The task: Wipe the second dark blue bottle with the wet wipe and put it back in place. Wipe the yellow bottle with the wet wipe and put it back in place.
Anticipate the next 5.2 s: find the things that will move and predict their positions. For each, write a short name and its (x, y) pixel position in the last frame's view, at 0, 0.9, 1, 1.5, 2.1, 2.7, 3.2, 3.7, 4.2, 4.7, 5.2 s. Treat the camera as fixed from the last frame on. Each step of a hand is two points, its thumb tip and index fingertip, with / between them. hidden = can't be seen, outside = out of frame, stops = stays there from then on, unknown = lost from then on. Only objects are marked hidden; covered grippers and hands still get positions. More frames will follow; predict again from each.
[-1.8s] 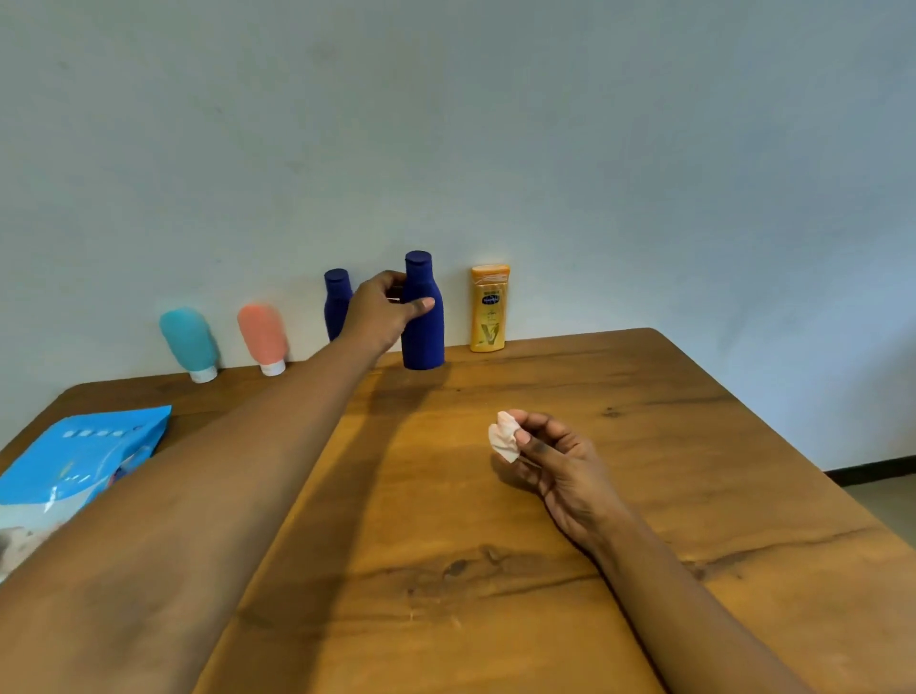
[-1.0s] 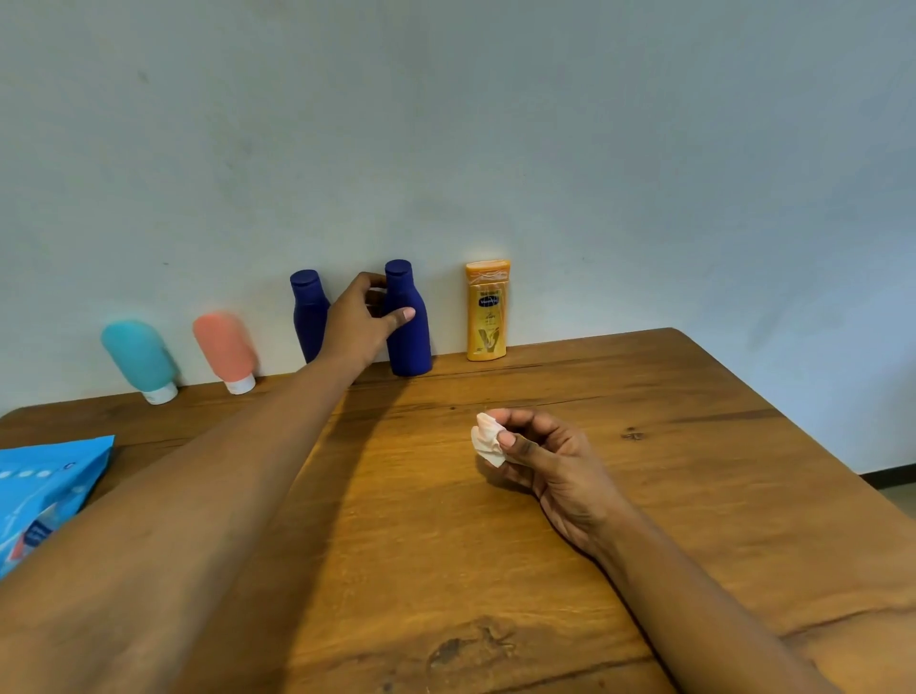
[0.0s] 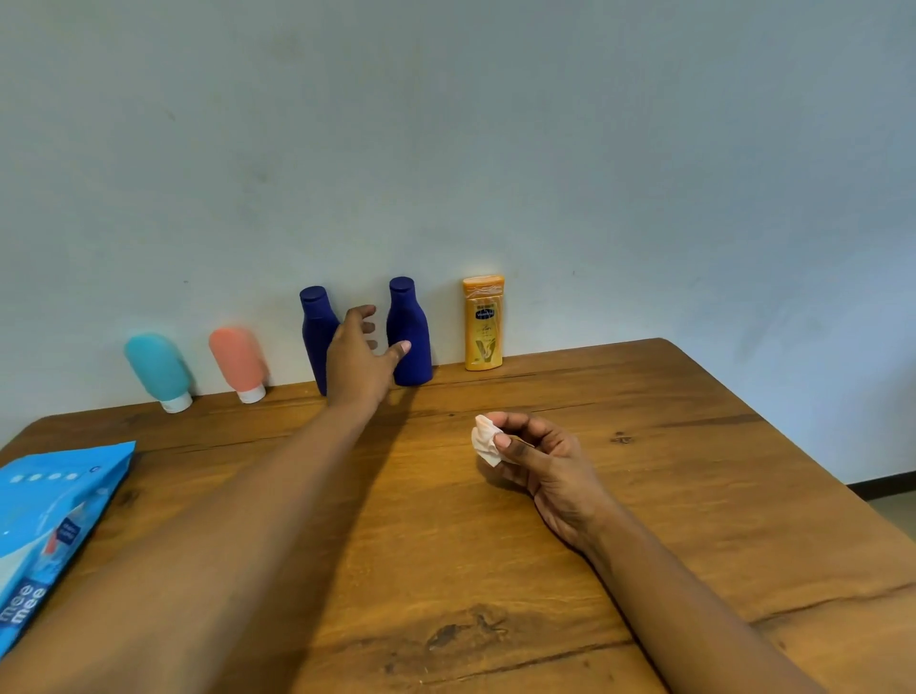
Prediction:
yellow lotion bottle: (482, 323) (488, 320) (497, 317) (495, 605) outside outside outside outside outside outside outside
crumpled white wet wipe: (487, 439) (536, 396) (540, 396) (636, 538) outside outside outside outside hidden hidden hidden
left hand: (404, 338)/(372, 305) (466, 289)/(512, 272) (469, 298)/(509, 270) (441, 678)/(437, 525) outside outside outside outside outside outside outside
right hand: (496, 444)/(486, 420) (544, 399)/(534, 382) (548, 396)/(539, 378) (670, 534)/(650, 489) outside outside outside outside outside outside outside

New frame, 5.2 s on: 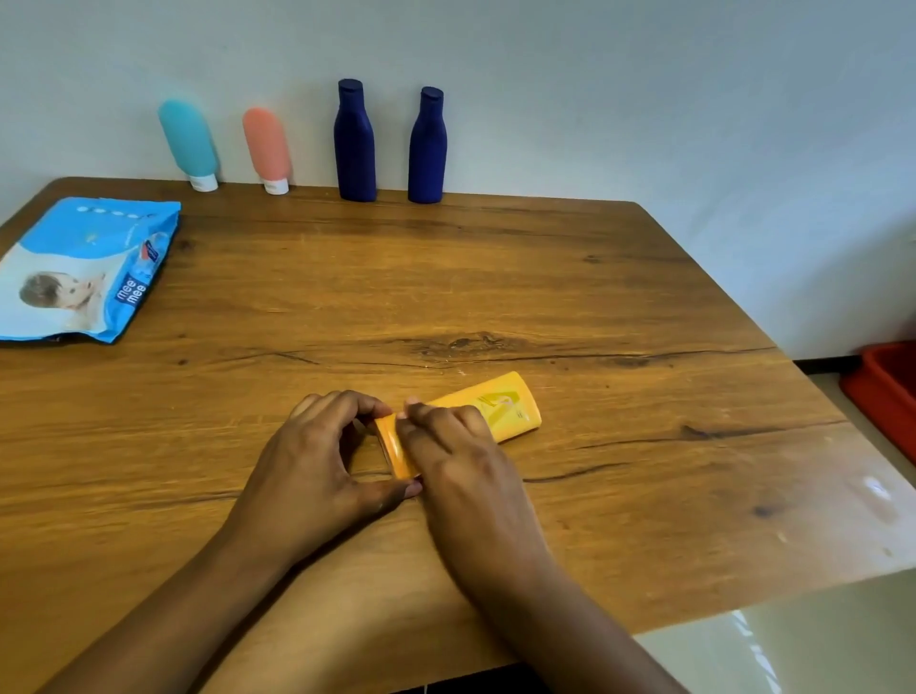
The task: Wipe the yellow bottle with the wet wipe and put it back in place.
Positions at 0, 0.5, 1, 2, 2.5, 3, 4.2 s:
yellow lotion bottle: (459, 419) (457, 425) (462, 418) (458, 422) (459, 423) (458, 423) (452, 398)
crumpled white wet wipe: hidden hidden hidden hidden (496, 408) (497, 398) (406, 413)
left hand: (421, 495)/(398, 413) (428, 496)/(399, 413) (428, 488)/(398, 413) (435, 499)/(398, 414) (441, 495)/(403, 417) (437, 497)/(400, 417) (397, 446)/(396, 403)
right hand: (425, 493)/(411, 423) (489, 452)/(476, 408) (441, 476)/(422, 440) (507, 420)/(489, 379) (502, 439)/(488, 401) (502, 415)/(487, 390) (417, 418)/(392, 380)

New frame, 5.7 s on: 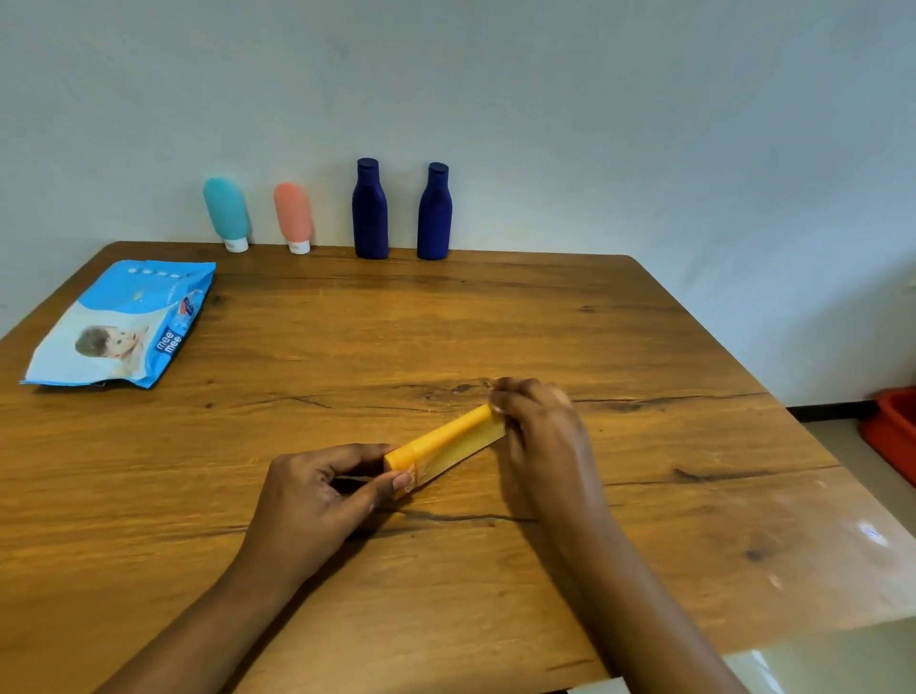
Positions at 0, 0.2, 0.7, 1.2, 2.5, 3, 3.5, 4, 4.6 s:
crumpled white wet wipe: (495, 409) (408, 483) (437, 447) (462, 415) hidden (481, 405) hidden hidden (457, 455)
left hand: (406, 487)/(402, 442) (400, 487)/(403, 447) (395, 469)/(396, 442) (418, 507)/(388, 421) (420, 500)/(394, 426) (419, 497)/(391, 424) (420, 503)/(393, 427) stops
right hand: (505, 423)/(489, 393) (417, 489)/(398, 445) (504, 402)/(484, 376) (471, 404)/(450, 384) (436, 435)/(421, 413) (489, 434)/(472, 406) (483, 421)/(464, 398) (470, 452)/(446, 435) (464, 476)/(449, 452)

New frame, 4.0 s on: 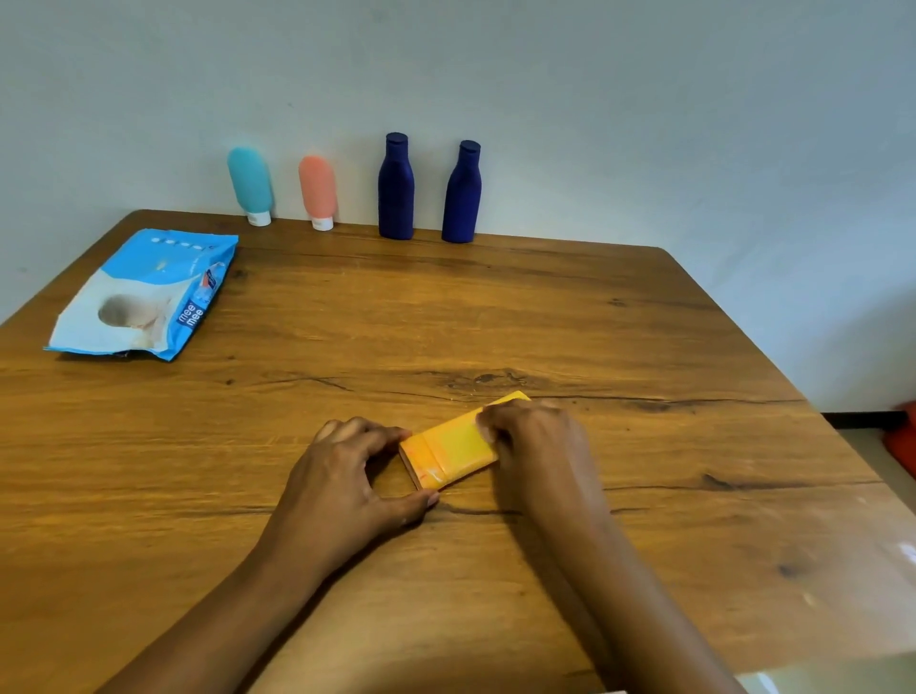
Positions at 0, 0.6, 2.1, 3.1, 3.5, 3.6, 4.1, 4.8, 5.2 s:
yellow lotion bottle: (468, 441) (474, 438) (473, 443) (470, 422) (455, 395) (452, 394) (467, 387) stops
crumpled white wet wipe: hidden (481, 448) hidden hidden hidden hidden hidden (522, 355) (495, 364)
left hand: (445, 497)/(417, 416) (444, 502)/(416, 417) (452, 501)/(418, 421) (439, 449)/(429, 414) (413, 409)/(411, 377) (413, 416)/(407, 373) (415, 415)/(411, 386) (424, 418)/(414, 384) (428, 419)/(414, 387)
right hand: (494, 446)/(470, 427) (486, 470)/(472, 444) (515, 424)/(496, 407) (501, 422)/(489, 394) (474, 376)/(458, 349) (474, 375)/(459, 347) (446, 404)/(434, 376) (525, 368)/(514, 343) (493, 391)/(484, 359)

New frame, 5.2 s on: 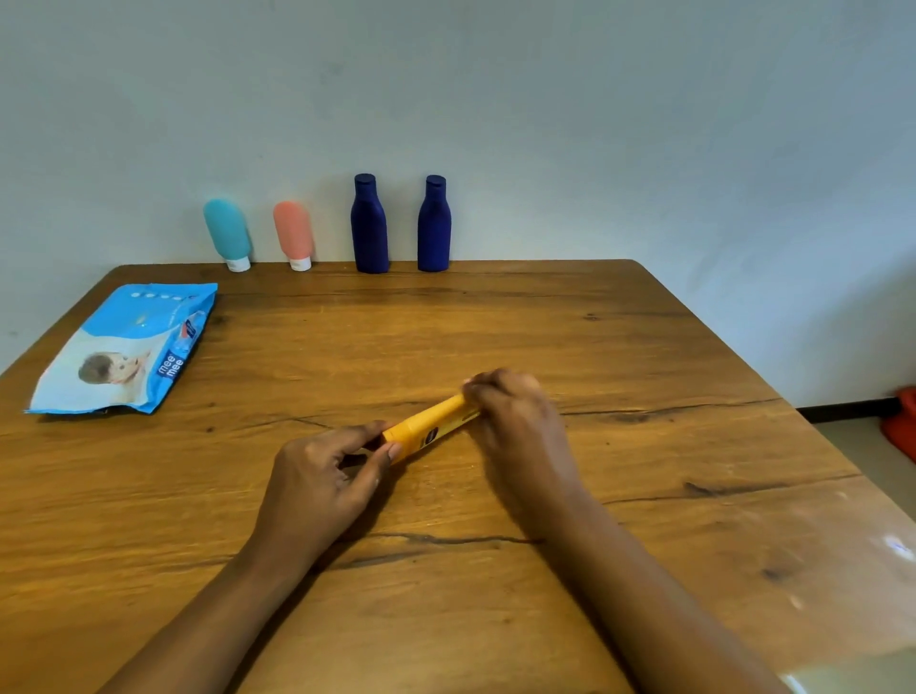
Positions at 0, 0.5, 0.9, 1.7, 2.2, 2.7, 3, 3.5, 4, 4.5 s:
yellow lotion bottle: (442, 418) (439, 452) (448, 449) (460, 410) (442, 407) (432, 421) (442, 423) (419, 426) (395, 419) (377, 460)
crumpled white wet wipe: (468, 389) (530, 397) (537, 406) (498, 411) (485, 431) (464, 443) (452, 365) (425, 370) (487, 412) (484, 422)
left hand: (404, 450)/(390, 419) (382, 491)/(382, 449) (488, 478)/(477, 391) (501, 445)/(482, 347) (477, 443)/(455, 334) (470, 456)/(447, 355) (484, 453)/(455, 356) (464, 454)/(434, 360) (409, 461)/(365, 371) (358, 506)/(354, 399)
right hand: (468, 416)/(457, 386) (539, 392)/(530, 369) (544, 400)/(535, 378) (520, 433)/(486, 408) (504, 435)/(471, 411) (491, 456)/(452, 429) (476, 371)/(446, 341) (451, 389)/(421, 353) (503, 410)/(473, 392) (493, 404)/(472, 387)

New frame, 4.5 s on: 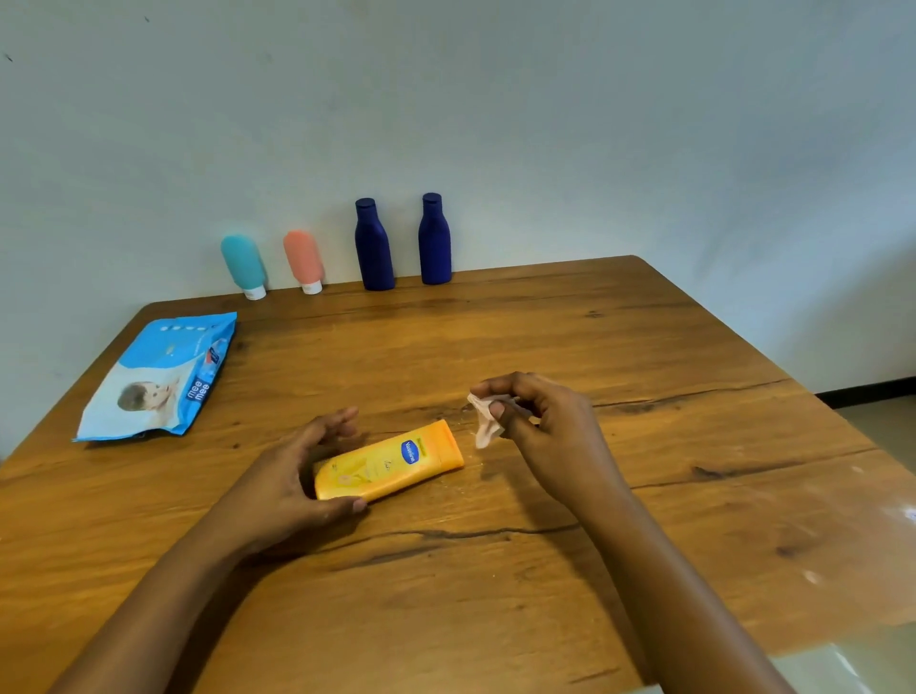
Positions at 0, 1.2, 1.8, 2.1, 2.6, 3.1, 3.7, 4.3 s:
yellow lotion bottle: (389, 464) (419, 443) (429, 432) (429, 427) (424, 427) (445, 448) (430, 427) (425, 428)
crumpled white wet wipe: (485, 419) (407, 383) (402, 378) (426, 406) (435, 379) (434, 396) (401, 364) (411, 344)
left hand: (374, 507)/(364, 408) (448, 440)/(425, 364) (455, 442)/(426, 374) (453, 442)/(421, 370) (442, 439)/(415, 364) (473, 466)/(444, 380) (454, 442)/(422, 372) (445, 439)/(413, 367)
right hand: (493, 402)/(471, 387) (399, 393)/(389, 348) (427, 390)/(403, 369) (449, 403)/(413, 393) (449, 374)/(410, 358) (463, 408)/(429, 378) (413, 353)/(383, 328) (423, 332)/(395, 319)

